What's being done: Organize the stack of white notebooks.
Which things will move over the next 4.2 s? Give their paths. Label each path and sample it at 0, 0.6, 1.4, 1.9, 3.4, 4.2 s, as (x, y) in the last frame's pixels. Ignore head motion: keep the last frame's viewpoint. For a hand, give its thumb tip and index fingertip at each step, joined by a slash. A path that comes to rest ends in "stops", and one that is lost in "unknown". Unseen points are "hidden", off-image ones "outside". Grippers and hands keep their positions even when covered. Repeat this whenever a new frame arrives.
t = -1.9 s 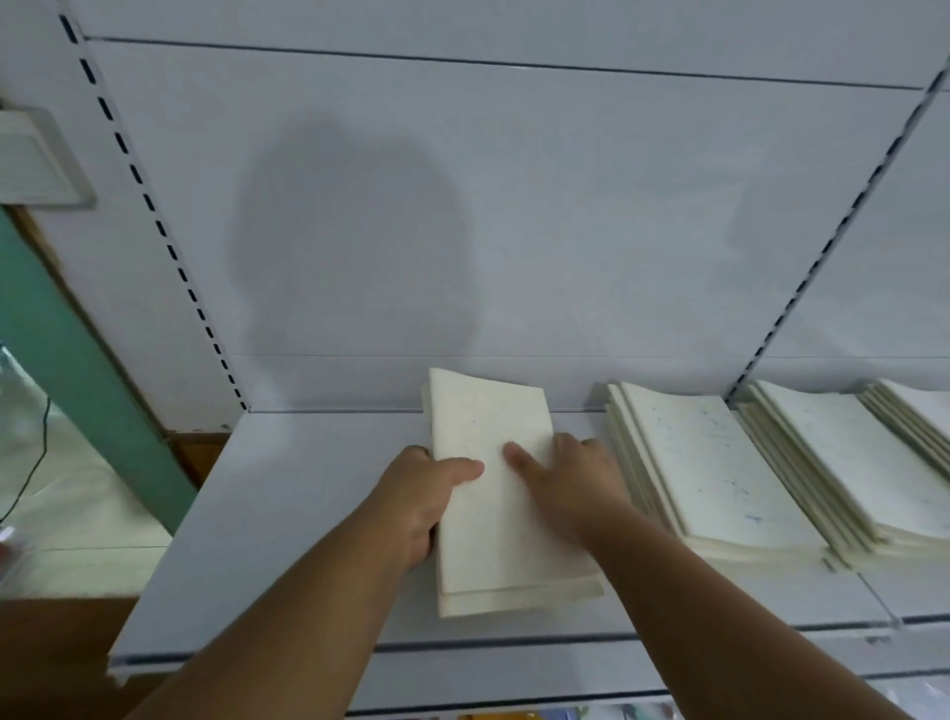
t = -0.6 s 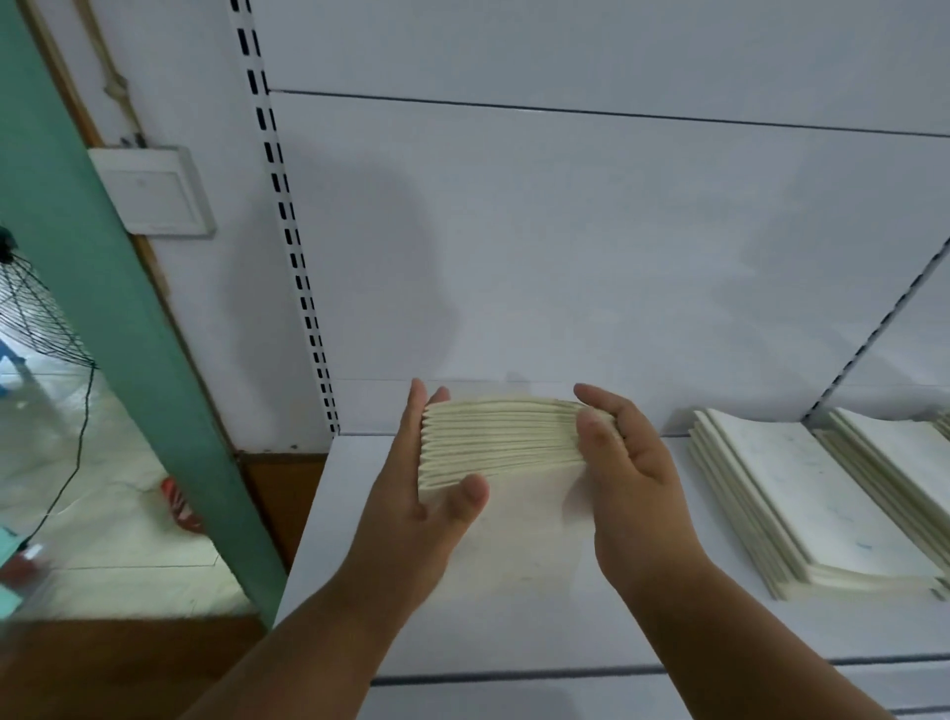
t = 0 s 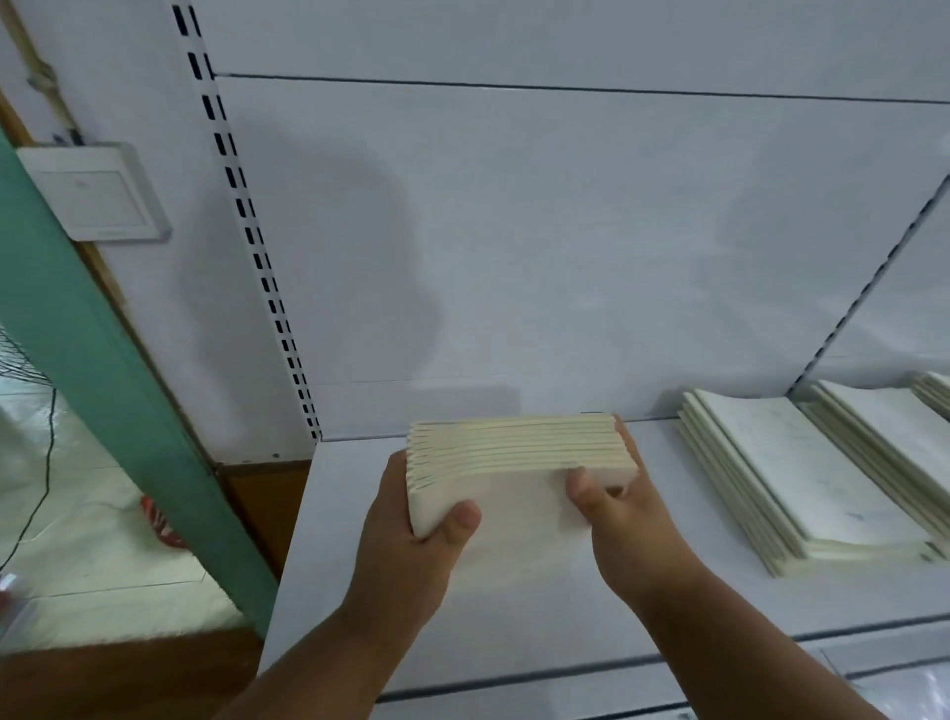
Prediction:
white notebook stack with pink print: (515, 490) (511, 487) (514, 485) (449, 478) (390, 521) (378, 520)
left hand: (483, 485)/(448, 452) (490, 518)/(461, 461) (478, 536)/(441, 476) (424, 507)/(399, 477) (326, 459)/(315, 424) (313, 476)/(331, 470)
right hand: (551, 468)/(546, 439) (523, 552)/(525, 484) (557, 510)/(540, 483) (480, 458)/(486, 467) (442, 457)/(446, 443) (432, 468)/(447, 450)

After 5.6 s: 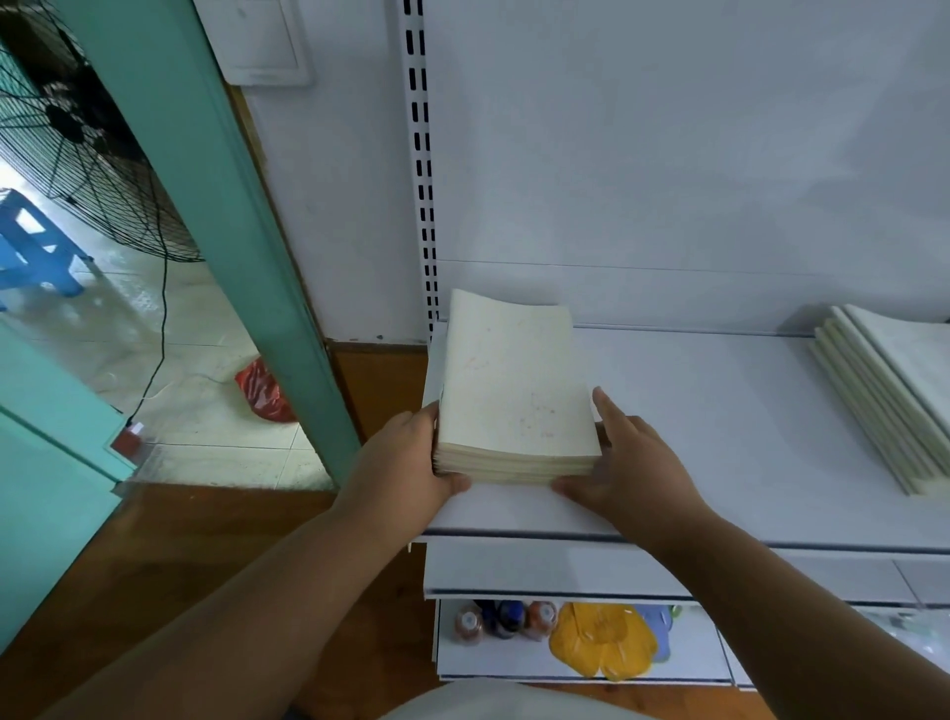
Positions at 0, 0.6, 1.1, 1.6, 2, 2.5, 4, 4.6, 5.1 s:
white notebook stack with pink print: (514, 386) (517, 388) (510, 390) (514, 360) (517, 367) (521, 376) (508, 399) stops
left hand: (476, 474)/(463, 416) (433, 479)/(446, 406) (495, 346)/(470, 367) (494, 352)/(460, 309) (488, 381)/(463, 319) (468, 366)/(455, 331) (453, 337)/(446, 315) (442, 352)/(443, 326) (438, 371)/(441, 349)
right hand: (551, 479)/(598, 380) (563, 488)/(582, 403) (560, 377)/(558, 394) (556, 308)/(563, 292) (547, 346)/(552, 298) (559, 372)/(570, 328) (564, 348)/(570, 332) (566, 345)/(562, 344) (569, 366)/(562, 381)

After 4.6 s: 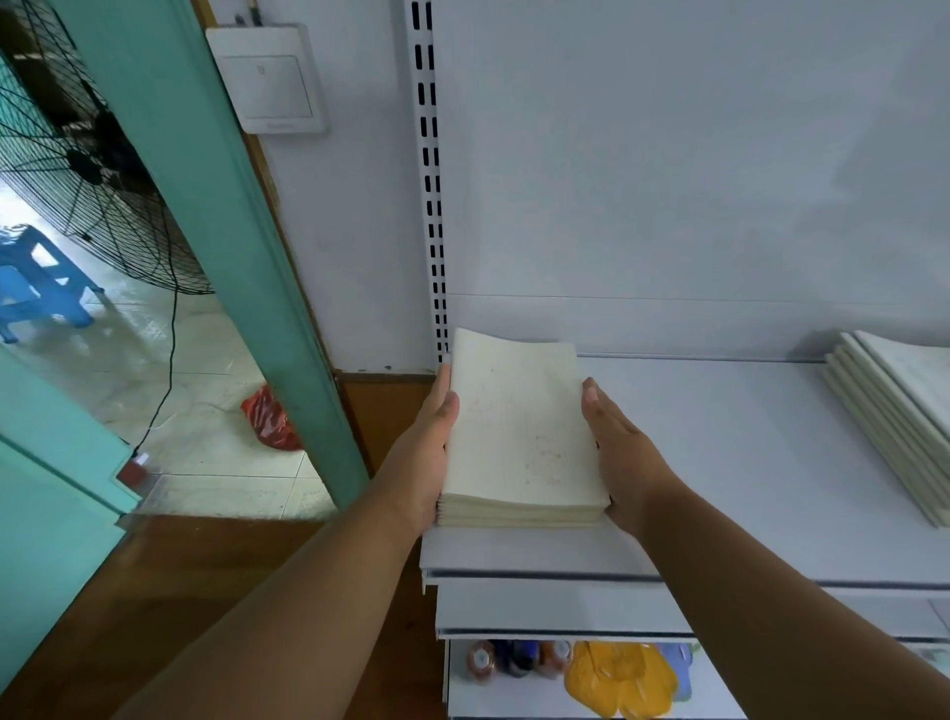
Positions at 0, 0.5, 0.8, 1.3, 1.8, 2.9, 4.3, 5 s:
white notebook stack with blue print: (898, 416) (898, 416) (898, 416) (898, 416) (898, 416) (908, 434) (917, 434) (917, 422)
left hand: (455, 389)/(454, 361) (453, 411)/(454, 386) (467, 528)/(454, 423) (465, 513)/(456, 428) (425, 496)/(430, 416) (940, 387)/(853, 409) outside/(945, 313) outside/(934, 340)
right hand: (579, 381)/(573, 377) (583, 402)/(575, 414) (567, 526)/(607, 507) (567, 519)/(603, 514) (648, 488)/(625, 482) outside outside outside

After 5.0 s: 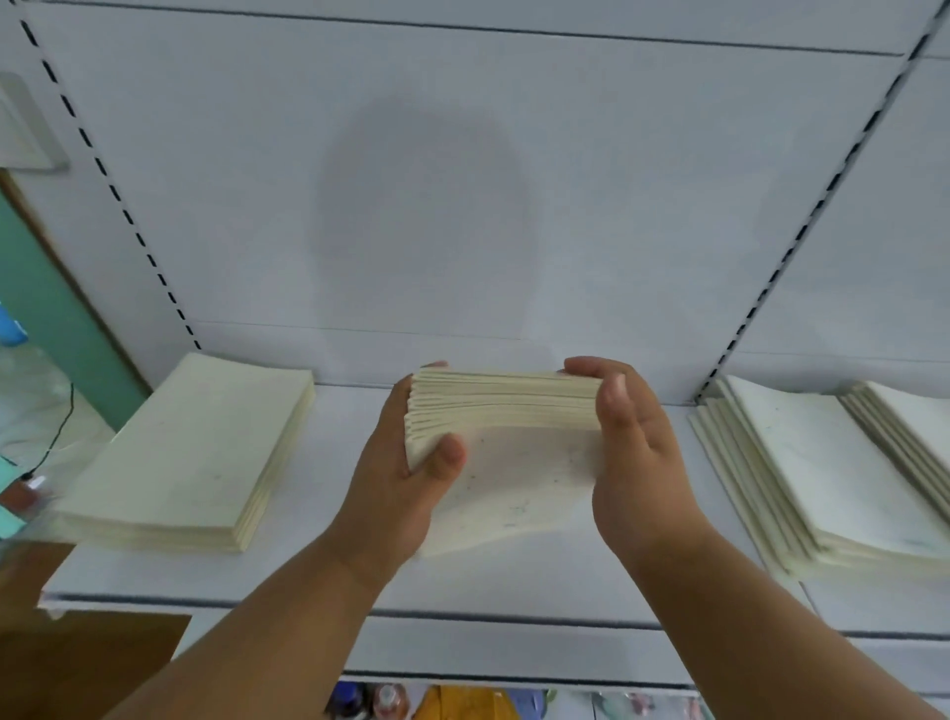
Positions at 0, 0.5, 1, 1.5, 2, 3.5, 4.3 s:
white notebook stack with blue print: (508, 453) (483, 456) (499, 433) (501, 441) (501, 449) (394, 468) (390, 467)
left hand: (467, 432)/(459, 373) (450, 433)/(444, 392) (471, 483)/(440, 434) (465, 491)/(442, 443) (452, 495)/(446, 440) (379, 446)/(352, 468) (368, 432)/(347, 443)
right hand: (599, 380)/(562, 371) (526, 440)/(548, 408) (504, 503)/(526, 434) (504, 507)/(526, 440) (541, 503)/(549, 444) (438, 453)/(469, 477) (442, 443)/(473, 411)

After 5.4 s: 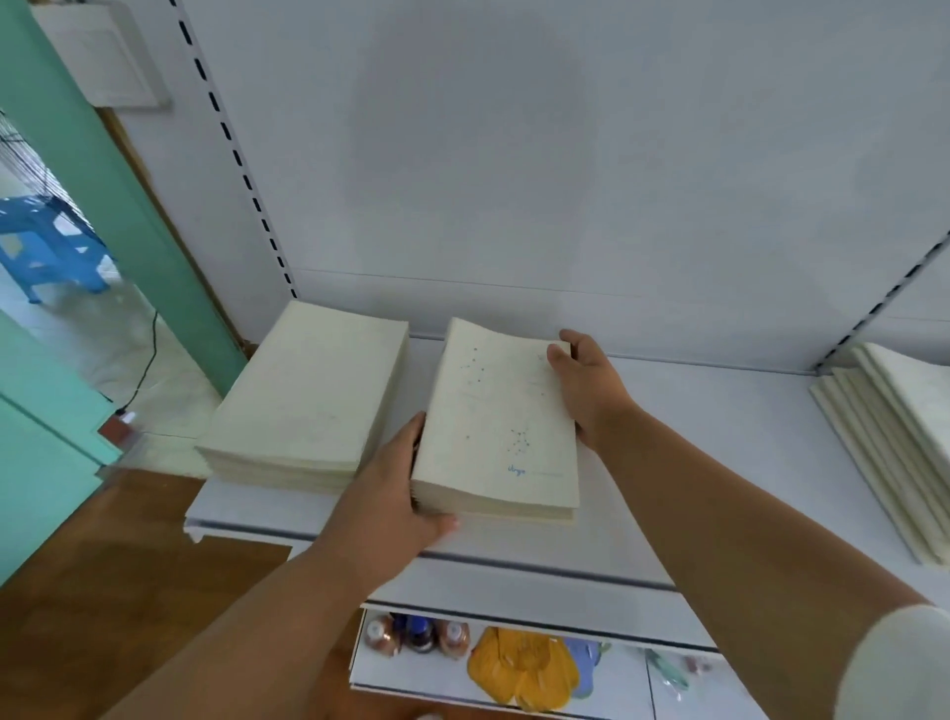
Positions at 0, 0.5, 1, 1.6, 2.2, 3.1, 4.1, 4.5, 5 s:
white notebook stack with blue print: (500, 419) (503, 418) (508, 426) (505, 430) (502, 430) (443, 414) stops
white notebook stack with green print: (895, 438) (895, 438) (895, 438) (895, 438) (895, 438) (895, 438) outside (909, 470) (884, 472)
left hand: (465, 523)/(458, 422) (465, 516)/(444, 421) (473, 384)/(460, 390) (454, 391)/(455, 393) (434, 390)/(441, 390) (877, 477)/(854, 443) outside/(931, 424) outside/(868, 430) (914, 441)/(869, 439)
right hand: (552, 347)/(556, 332) (553, 350)/(563, 331) (554, 403)/(546, 401) (550, 404)/(558, 375) (531, 400)/(559, 366) outside outside outside/(944, 451) (937, 436)/outside

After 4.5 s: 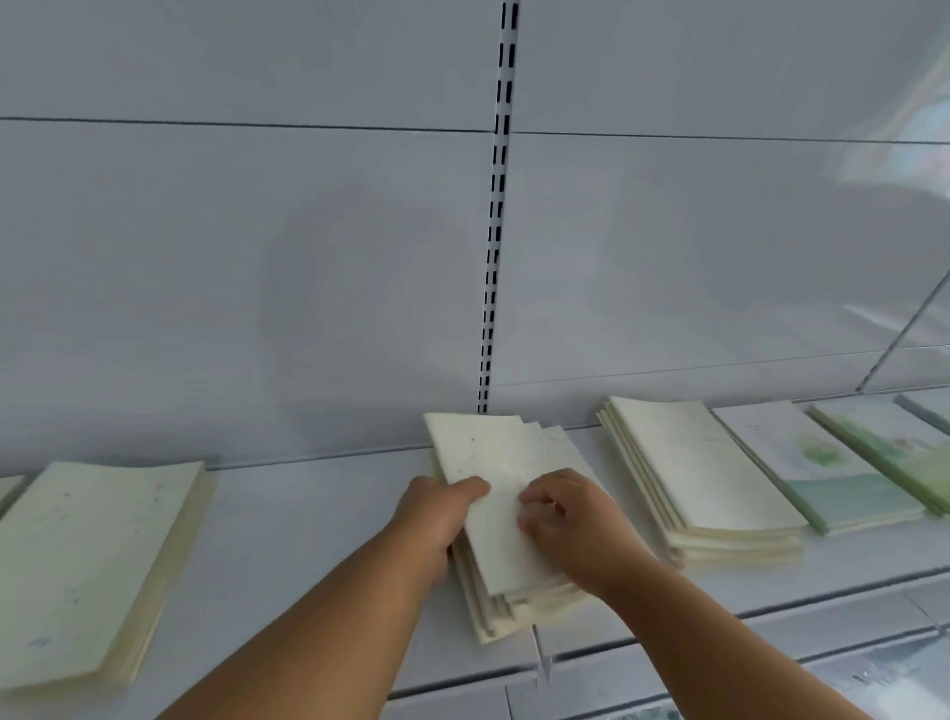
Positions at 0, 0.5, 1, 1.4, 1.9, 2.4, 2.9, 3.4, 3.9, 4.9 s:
white notebook stack with green print: (512, 517) (514, 520) (455, 485) (310, 506) (286, 517) (284, 520) (296, 526) (324, 514) (333, 520) (335, 543)
left hand: (500, 480)/(474, 488) (504, 491)/(489, 494) (436, 494)/(410, 440) (270, 526)/(258, 439) (204, 496)/(189, 405) (214, 483)/(225, 442) (182, 512)/(219, 456) (220, 520)/(252, 475) (254, 551)/(259, 508) (283, 511)/(256, 530)
right hand: (518, 513)/(518, 496) (514, 484)/(553, 462) (471, 433)/(491, 427) (320, 468)/(346, 433) (333, 434)/(321, 432) (259, 490)/(333, 442) (299, 524)/(347, 462) (310, 550)/(358, 480) (312, 564)/(352, 497) (355, 489)/(363, 487)

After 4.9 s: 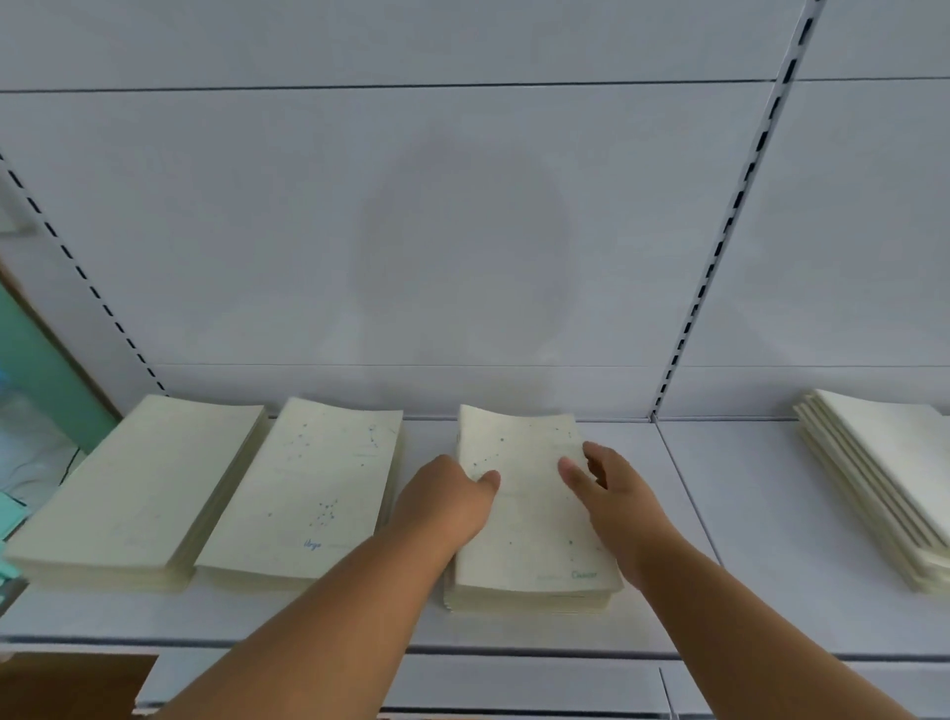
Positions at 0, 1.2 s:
white notebook stack with green print: (527, 505) (491, 494)
left hand: (489, 467)/(457, 482) (426, 482)/(431, 472)
right hand: (562, 456)/(563, 455) (530, 486)/(519, 448)

